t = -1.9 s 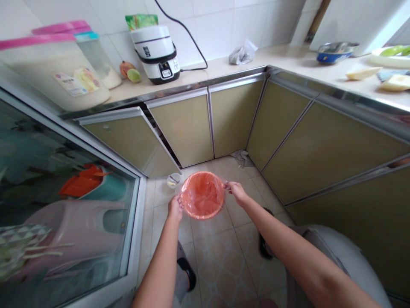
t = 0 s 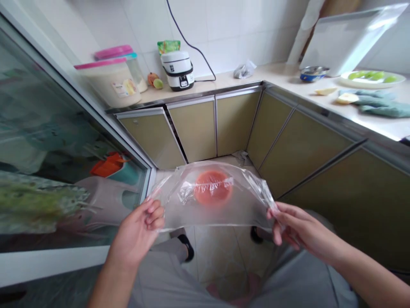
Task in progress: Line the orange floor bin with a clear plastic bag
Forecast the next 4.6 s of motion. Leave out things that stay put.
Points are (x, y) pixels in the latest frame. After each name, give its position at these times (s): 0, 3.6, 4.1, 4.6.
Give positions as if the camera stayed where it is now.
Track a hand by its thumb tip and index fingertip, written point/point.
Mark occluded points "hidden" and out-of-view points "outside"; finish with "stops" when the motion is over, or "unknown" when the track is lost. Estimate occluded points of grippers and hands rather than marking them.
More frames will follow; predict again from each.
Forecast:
clear plastic bag: (211, 197) (205, 218) stops
left hand: (156, 201)/(152, 195) (166, 158)/(173, 176) (157, 133)/(167, 148) (187, 196)/(179, 194)
right hand: (270, 207)/(267, 218) (262, 141)/(257, 169) (220, 131)/(219, 147) (226, 185)/(231, 192)

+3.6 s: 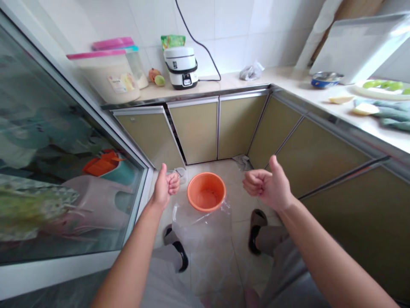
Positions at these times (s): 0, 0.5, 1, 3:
clear plastic bag: (204, 235) (204, 235) (204, 235) (206, 143)
left hand: (163, 165)/(170, 184) (155, 135)/(166, 152) (184, 203)/(175, 199) unknown
right hand: (275, 154)/(266, 185) (224, 136)/(221, 153) (225, 193)/(231, 200) (227, 167)/(223, 168)

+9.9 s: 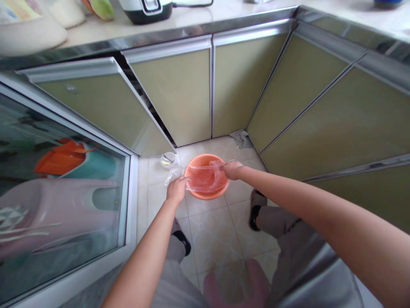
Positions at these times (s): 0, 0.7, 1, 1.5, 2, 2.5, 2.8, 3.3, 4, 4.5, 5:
left hand: (184, 185)/(191, 181) (187, 199)/(188, 176) (185, 200)/(184, 176) (182, 189)/(183, 182) (185, 187)/(187, 174) (184, 173)/(184, 164) (182, 166)/(183, 160) (180, 176)/(183, 174) (185, 191)/(186, 192) (187, 199)/(188, 201) (186, 203)/(187, 205)
right hand: (228, 175)/(222, 171) (235, 188)/(230, 173) (233, 195)/(231, 180) (236, 178)/(232, 176) (227, 173)/(226, 170) (223, 165)/(222, 159) (219, 157)/(220, 149) (227, 159)/(226, 164) (232, 177)/(231, 177) (236, 185)/(234, 187) (236, 192)/(235, 194)

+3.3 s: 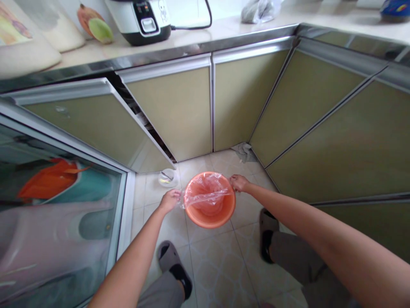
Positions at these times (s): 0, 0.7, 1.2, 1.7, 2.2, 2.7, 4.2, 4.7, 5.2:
clear plastic bag: (206, 194) (208, 197) (210, 200) (210, 201) (210, 200) (209, 198) (209, 198) (210, 200) (208, 208)
left hand: (179, 198)/(182, 196) (184, 217)/(186, 218) (187, 228)/(188, 230) (186, 233)/(187, 234) (188, 231)/(190, 233) (181, 248)/(185, 240) unknown
right hand: (231, 178)/(230, 182) (238, 199)/(237, 199) (243, 210)/(241, 211) (244, 218)/(243, 220) (242, 217)/(241, 218) (255, 230)/(249, 228) (243, 202)/(238, 208) (237, 201)/(239, 204) (236, 198)/(237, 200)

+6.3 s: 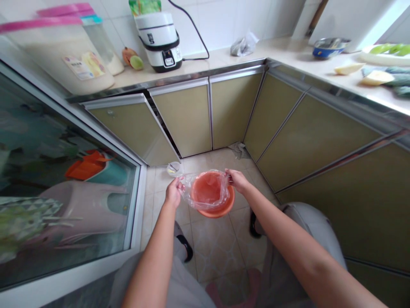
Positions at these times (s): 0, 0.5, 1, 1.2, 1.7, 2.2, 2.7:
clear plastic bag: (206, 191) (204, 184) (207, 228) (212, 243) (212, 237) (212, 242) (212, 240)
left hand: (178, 174)/(182, 178) (174, 174)/(176, 172) (142, 249)/(154, 235) (134, 250)/(147, 237) (177, 203)/(179, 204) (178, 212)/(175, 213) (183, 205)/(181, 209)
right hand: (224, 170)/(225, 175) (232, 167)/(233, 171) (264, 217)/(261, 223) (281, 233)/(276, 241) (242, 202)/(245, 205) (236, 196)/(240, 198) (241, 203)/(244, 206)

